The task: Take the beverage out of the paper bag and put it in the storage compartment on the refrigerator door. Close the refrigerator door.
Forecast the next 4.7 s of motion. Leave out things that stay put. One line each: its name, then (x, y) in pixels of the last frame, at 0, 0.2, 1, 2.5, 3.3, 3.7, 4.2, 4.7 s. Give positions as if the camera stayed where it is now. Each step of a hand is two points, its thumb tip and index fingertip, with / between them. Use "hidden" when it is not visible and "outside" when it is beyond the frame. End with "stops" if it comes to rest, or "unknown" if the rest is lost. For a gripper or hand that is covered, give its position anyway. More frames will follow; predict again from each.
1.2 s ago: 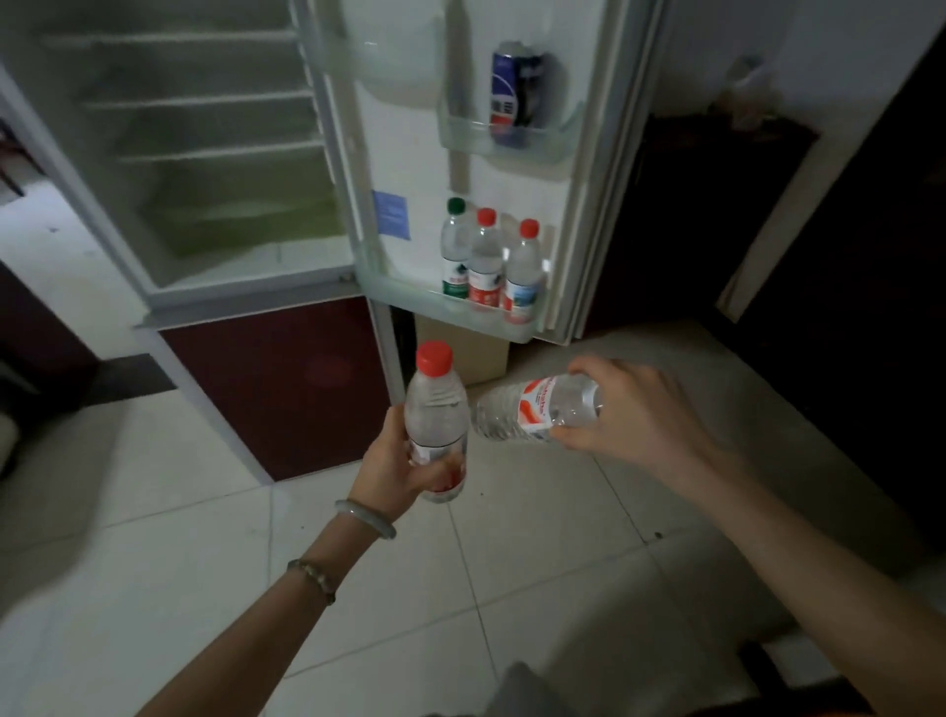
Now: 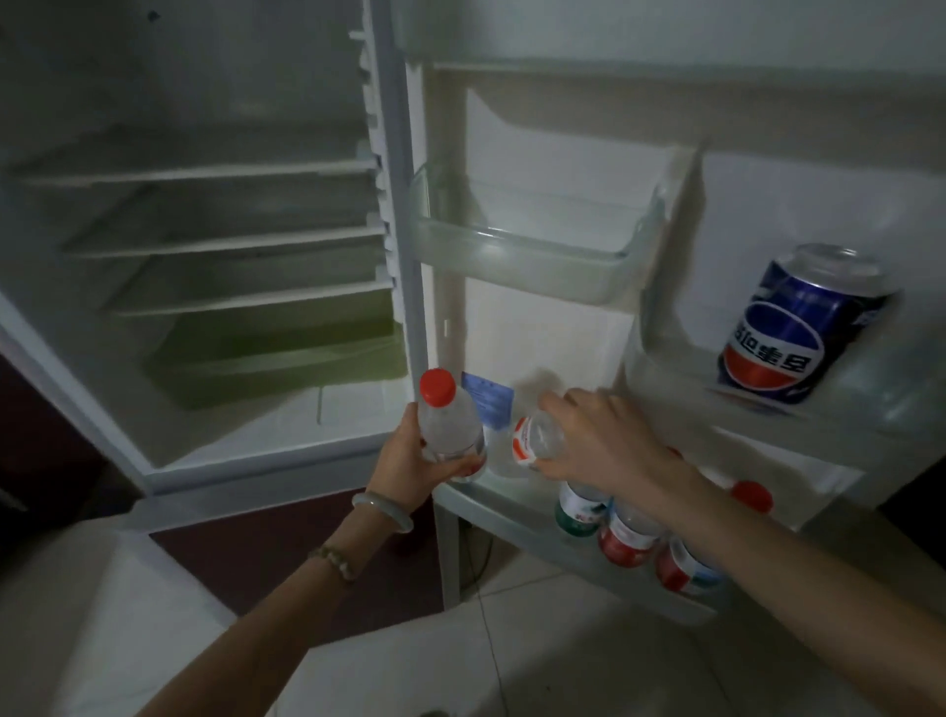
red-capped water bottle with red label: (451, 429) (487, 442) (529, 473) (435, 398) (435, 398) (435, 398) hidden hidden
white-capped clear bottle with orange-white label: (532, 442) (546, 465) (566, 494) (480, 431) (480, 431) hidden hidden hidden
upper refrigerator door: (650, 251) (650, 251) (650, 251) (650, 251) (640, 311) (567, 353) (204, 395) (183, 213)
left hand: (484, 460)/(446, 404) (485, 455)/(462, 403) (498, 460)/(480, 429) (676, 655)/(673, 582) outside outside outside outside
right hand: (541, 471)/(553, 421) (519, 447)/(527, 399) (513, 439)/(532, 402) (805, 706)/(832, 609) outside outside outside outside

